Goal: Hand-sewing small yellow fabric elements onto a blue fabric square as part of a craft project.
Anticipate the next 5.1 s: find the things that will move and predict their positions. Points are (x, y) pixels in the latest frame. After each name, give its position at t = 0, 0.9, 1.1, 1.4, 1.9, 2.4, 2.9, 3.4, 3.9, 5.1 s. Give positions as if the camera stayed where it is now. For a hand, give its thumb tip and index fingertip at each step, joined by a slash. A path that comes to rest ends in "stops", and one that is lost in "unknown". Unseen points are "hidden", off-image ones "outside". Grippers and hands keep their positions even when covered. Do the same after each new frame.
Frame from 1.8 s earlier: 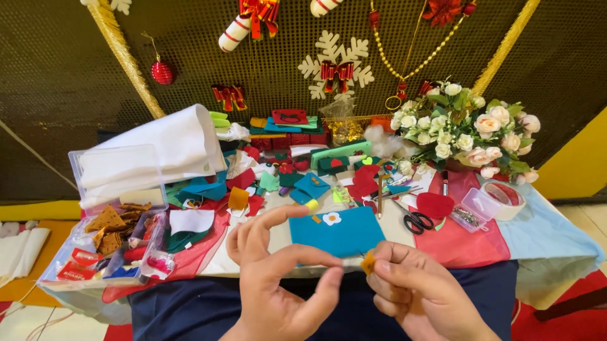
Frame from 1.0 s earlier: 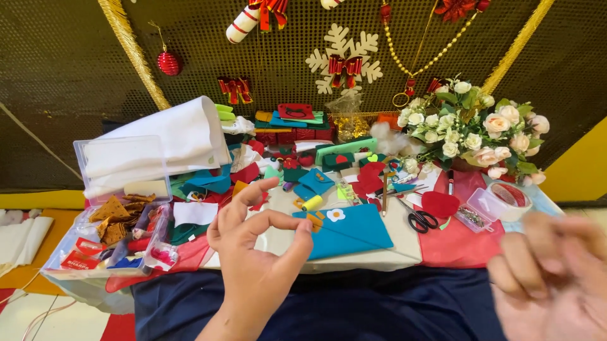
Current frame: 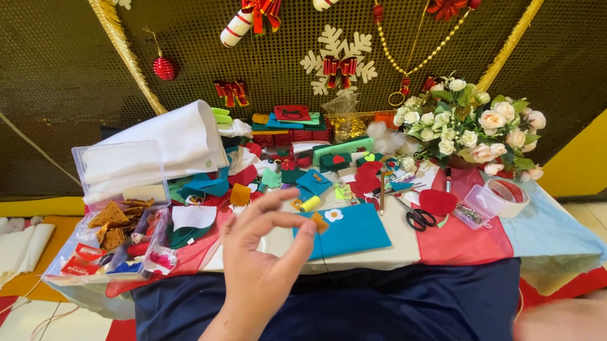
small mustard-yellow felt square: (320, 224) (350, 285) (358, 301) (370, 327) (358, 280) (350, 272) (349, 276) (349, 275) (349, 274) (354, 279)
sewing needle with black thread: hidden hidden hidden (393, 291) (382, 292) (368, 293) (358, 298) (357, 296) (356, 293) (349, 293)
left hand: (313, 227)/(317, 232) (270, 332)/(314, 339) (293, 320)/(329, 340) (358, 314)/(354, 310) (347, 280)/(344, 281) (341, 274)/(336, 279) (342, 278)/(335, 284) (342, 277)/(335, 283) (343, 280)/(335, 282) (344, 275)/(342, 278)
right hand: outside/(583, 276) outside/(368, 320) outside/(378, 306) (383, 331)/(366, 305) (362, 296)/(363, 285) (385, 314)/(414, 308) (367, 319)/(400, 327) (366, 318)/(400, 327) (365, 316)/(398, 325) (379, 261)/(360, 259)

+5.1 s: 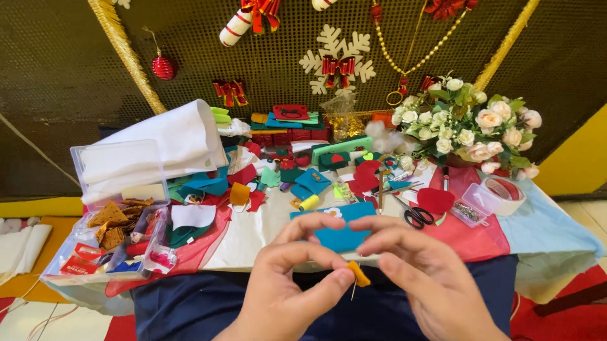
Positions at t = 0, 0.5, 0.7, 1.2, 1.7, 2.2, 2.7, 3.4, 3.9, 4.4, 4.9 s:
small mustard-yellow felt square: (358, 275) (360, 272) (357, 277) (347, 263) (348, 269) (350, 276) (357, 292) (365, 287) (365, 289) (366, 298) (366, 302)
sewing needle with black thread: (354, 289) (363, 256) (384, 223) (496, 186) (574, 178) (593, 179) (592, 180) hidden hidden hidden hidden
left hand: (349, 271)/(347, 274) (351, 271)/(349, 274) (349, 273)/(344, 277) (338, 255)/(337, 264) (339, 263)/(337, 266) (342, 267)/(338, 272) (348, 280)/(348, 285) (356, 288)/(345, 289) (357, 284)/(351, 287) (359, 291)/(353, 293) (359, 295)/(352, 295)
right hand: (383, 258)/(364, 256) (375, 247)/(370, 254) (411, 218)/(404, 221) (519, 186)/(521, 184) (584, 176)/(580, 172) (597, 178)/(596, 172) (597, 177)/(596, 173) (439, 221)/(430, 217) (375, 287)/(375, 277) (372, 283)/(369, 276) (370, 284)/(365, 279)

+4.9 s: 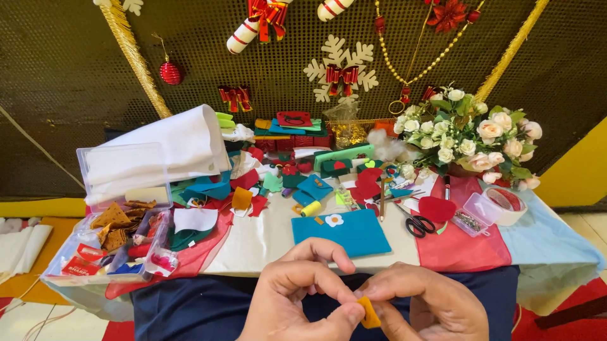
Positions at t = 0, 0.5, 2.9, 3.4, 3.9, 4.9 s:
small mustard-yellow felt square: (368, 313) (368, 314) (319, 235) (313, 227) (362, 275) (367, 284)
left hand: (361, 305)/(353, 305) (361, 305)/(353, 305) (315, 240)/(311, 250) (307, 233)/(305, 237) (351, 276)/(345, 281) (359, 285)/(351, 290)

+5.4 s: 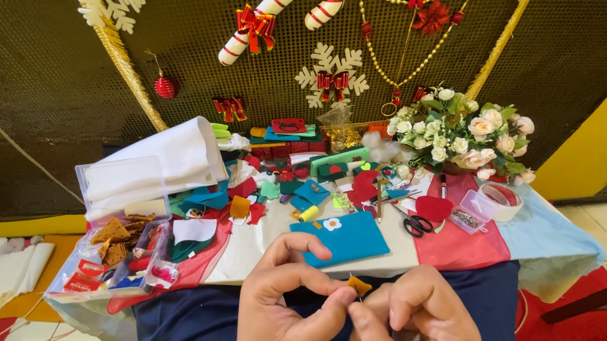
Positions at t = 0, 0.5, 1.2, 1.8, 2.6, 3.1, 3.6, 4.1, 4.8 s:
small mustard-yellow felt square: (359, 286) (362, 299) (363, 305) (362, 312) (362, 321) (373, 329) (374, 322) (370, 297) (365, 293)
sewing needle with black thread: (358, 292) (358, 293) (381, 231) (433, 196) (452, 192) (452, 187) (423, 208) (376, 241) (371, 244)
left hand: (353, 287)/(343, 291) (351, 297)/(344, 298) (353, 301)/(347, 300) (354, 304)/(345, 307) (354, 311)/(345, 311) (362, 321)/(355, 321) (366, 320)/(358, 318) (356, 299)/(356, 298) (356, 299)/(354, 293)
right hand: (355, 305)/(394, 320) (385, 268)/(366, 267) (388, 232)/(384, 229) (438, 190)/(438, 189) (455, 186)/(454, 182) (452, 192)/(463, 173) (385, 298)/(373, 305) (372, 279)/(377, 292) (372, 275)/(373, 283)

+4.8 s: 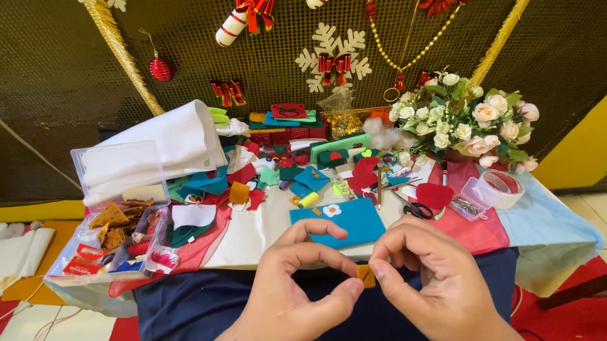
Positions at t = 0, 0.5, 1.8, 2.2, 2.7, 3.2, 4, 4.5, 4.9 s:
small mustard-yellow felt square: (366, 276) (356, 270) (358, 265) (361, 269) (352, 275) (353, 279) (368, 282) (338, 255) (315, 234)
left hand: (357, 281)/(355, 276) (351, 281)/(347, 280) (361, 281)/(345, 266) (354, 269)/(352, 271) (342, 265)/(341, 271) (343, 269)/(341, 273) (375, 289)/(363, 278) (344, 267)/(332, 266) (323, 242)/(309, 242)
right hand: (373, 259)/(374, 267) (362, 272)/(367, 279) (367, 270)/(373, 271) (365, 276)/(373, 278) (359, 280)/(367, 283) (373, 280)/(383, 276) (377, 274)/(382, 275) (369, 248)/(368, 252) (344, 233)/(343, 240)

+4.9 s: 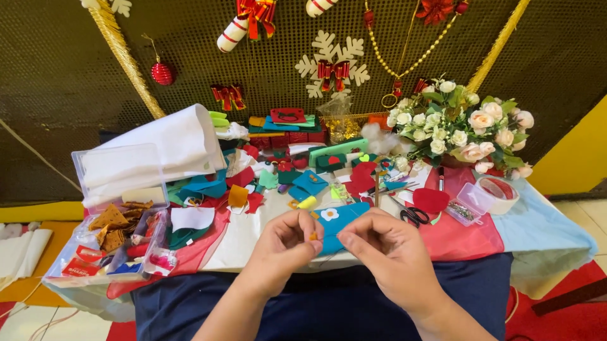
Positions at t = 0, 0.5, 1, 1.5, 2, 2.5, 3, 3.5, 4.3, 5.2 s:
small mustard-yellow felt square: (314, 236) (289, 223) (293, 207) (323, 232) (336, 246) (341, 256) (341, 258) (341, 260) (345, 255) (340, 258)
left hand: (322, 244)/(308, 244) (295, 221)/(278, 230) (287, 208)/(279, 202) (318, 232)/(322, 226) (328, 244)/(315, 234) (328, 252)/(311, 234) (330, 253)/(308, 237) (331, 253)/(309, 238) (331, 260)/(313, 235) (336, 259)/(306, 239)
right hand: (342, 235)/(341, 242) (350, 233)/(337, 220) (375, 210)/(358, 190) (362, 224)/(367, 226) (345, 245)/(350, 245) (348, 249)/(350, 246) (349, 252)/(350, 248) (347, 250)/(349, 250) (348, 252)/(350, 250) (354, 260)/(340, 245)

